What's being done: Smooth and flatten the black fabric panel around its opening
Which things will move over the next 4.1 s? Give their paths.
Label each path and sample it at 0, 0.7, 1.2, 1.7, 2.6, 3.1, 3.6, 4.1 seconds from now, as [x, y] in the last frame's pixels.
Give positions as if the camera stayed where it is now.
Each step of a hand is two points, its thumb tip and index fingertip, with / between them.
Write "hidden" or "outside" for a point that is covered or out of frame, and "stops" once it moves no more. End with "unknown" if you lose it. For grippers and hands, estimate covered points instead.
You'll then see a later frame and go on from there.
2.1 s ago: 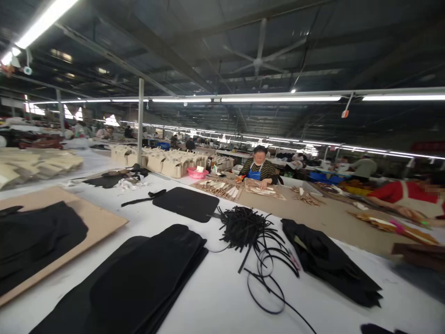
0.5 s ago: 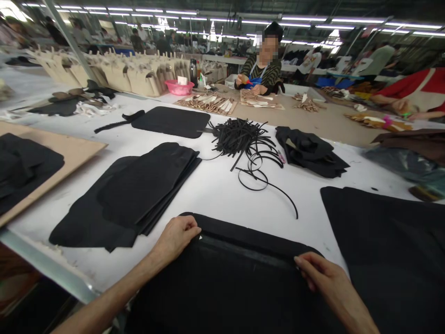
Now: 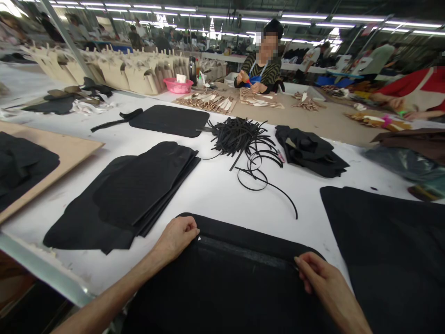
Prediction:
thin black strip: [247, 246] [243, 244] [241, 244] [241, 242] [248, 237] [249, 244] [245, 248] [246, 246]
left hand: [198, 230]/[195, 236] [199, 229]/[193, 235] [199, 230]/[191, 237] [199, 230]/[190, 237] [195, 232]/[203, 229] [199, 230]/[196, 235] [195, 232]/[194, 240] [195, 231]/[192, 237]
right hand: [293, 258]/[298, 273] [295, 256]/[300, 271] [302, 259]/[308, 274] [306, 259]/[308, 273] [302, 256]/[302, 265] [306, 258]/[308, 272] [299, 258]/[303, 273] [297, 259]/[302, 274]

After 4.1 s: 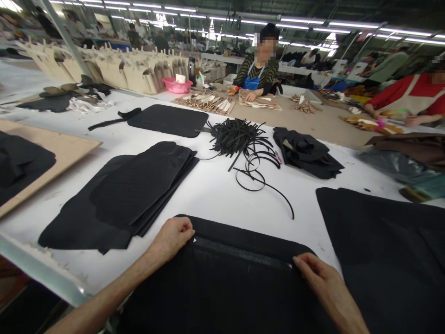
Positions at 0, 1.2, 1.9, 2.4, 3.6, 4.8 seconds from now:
black fabric panel with slit opening: [226, 288] [233, 290] [240, 292] [226, 285] [226, 287] [231, 280]
thin black strip: [243, 246] [245, 259] [255, 261] [237, 257] [236, 258] hidden
left hand: [193, 231]/[190, 237] [183, 247]/[204, 238] [196, 249]/[225, 240] [188, 247]/[211, 233] [171, 250]/[200, 237] [241, 292]/[259, 283]
right hand: [293, 258]/[297, 272] [299, 260]/[303, 272] [298, 262]/[295, 265] [255, 269]/[241, 245] [302, 283]/[281, 257] [254, 234]/[253, 230]

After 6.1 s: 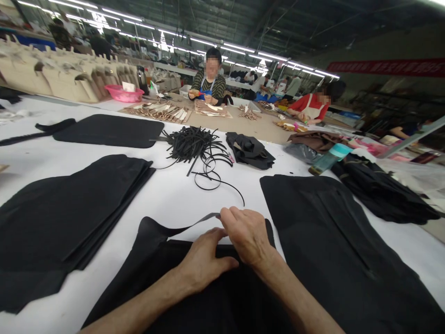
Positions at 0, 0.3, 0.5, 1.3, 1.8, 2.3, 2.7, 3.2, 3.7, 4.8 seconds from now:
black fabric panel with slit opening: [198, 289] [200, 288] [197, 288] [198, 286] [198, 288] [200, 286] [193, 288] [187, 289] [193, 288] [203, 295]
right hand: [227, 217]/[227, 223] [230, 221]/[229, 229] [234, 223]/[232, 230] [241, 228]/[235, 221] [249, 231]/[240, 223] [238, 252]/[234, 259] [225, 254]/[218, 259] [203, 253]/[197, 257] [202, 256]/[198, 260] [248, 269]/[239, 262]

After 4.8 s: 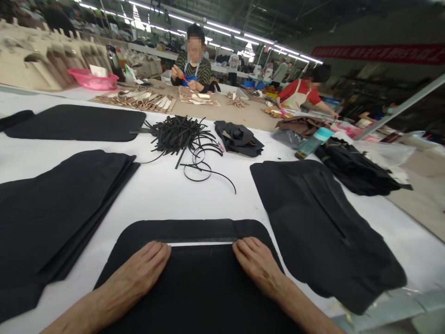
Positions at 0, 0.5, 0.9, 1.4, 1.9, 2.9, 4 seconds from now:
black fabric panel with slit opening: [198, 283] [200, 280] [193, 286] [191, 284] [185, 277] [191, 272] [191, 270]
left hand: [156, 266]/[172, 253] [134, 265]/[161, 259] [125, 264]/[152, 253] [151, 248]/[166, 248] [164, 244]/[172, 243] [160, 237]/[161, 242] [160, 235]/[169, 234]
right hand: [241, 253]/[232, 248] [252, 252]/[240, 243] [252, 250]/[240, 244] [224, 243]/[217, 243] [190, 243]/[186, 246] [212, 233]/[210, 239] [213, 224]/[211, 230]

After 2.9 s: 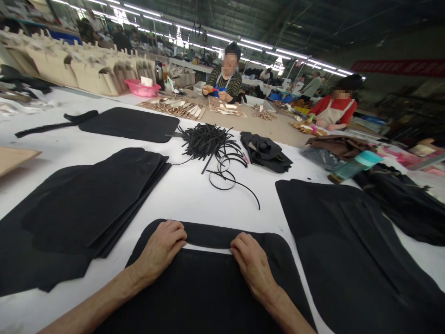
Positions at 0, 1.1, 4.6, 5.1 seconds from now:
black fabric panel with slit opening: [212, 283] [212, 281] [222, 260] [219, 277]
left hand: [185, 239]/[185, 244] [186, 237]/[193, 238] [214, 252]/[229, 244] [217, 258]/[230, 246]
right hand: [234, 247]/[232, 252] [236, 238]/[233, 244] [261, 248]/[258, 248] [264, 245]/[261, 248]

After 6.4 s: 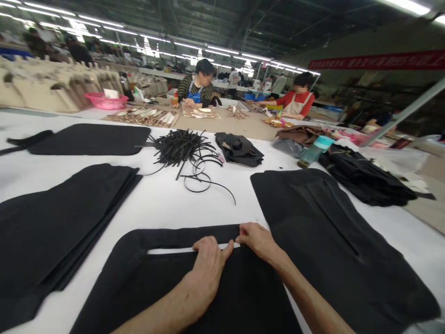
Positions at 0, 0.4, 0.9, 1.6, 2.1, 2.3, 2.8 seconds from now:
black fabric panel with slit opening: [195, 286] [182, 295] [175, 295] [175, 295] [174, 301] [180, 296] [173, 302]
left hand: [215, 260]/[231, 242] [179, 301]/[194, 263] [142, 298]/[163, 267] [140, 304]/[164, 267] [128, 299]/[160, 268] [145, 290]/[171, 258] [125, 271]/[135, 245]
right hand: [240, 239]/[243, 241] [238, 236]/[236, 240] [163, 246]/[161, 250] [147, 247]/[161, 237] [179, 257]/[173, 252] [175, 276]/[166, 259] [173, 278]/[175, 250]

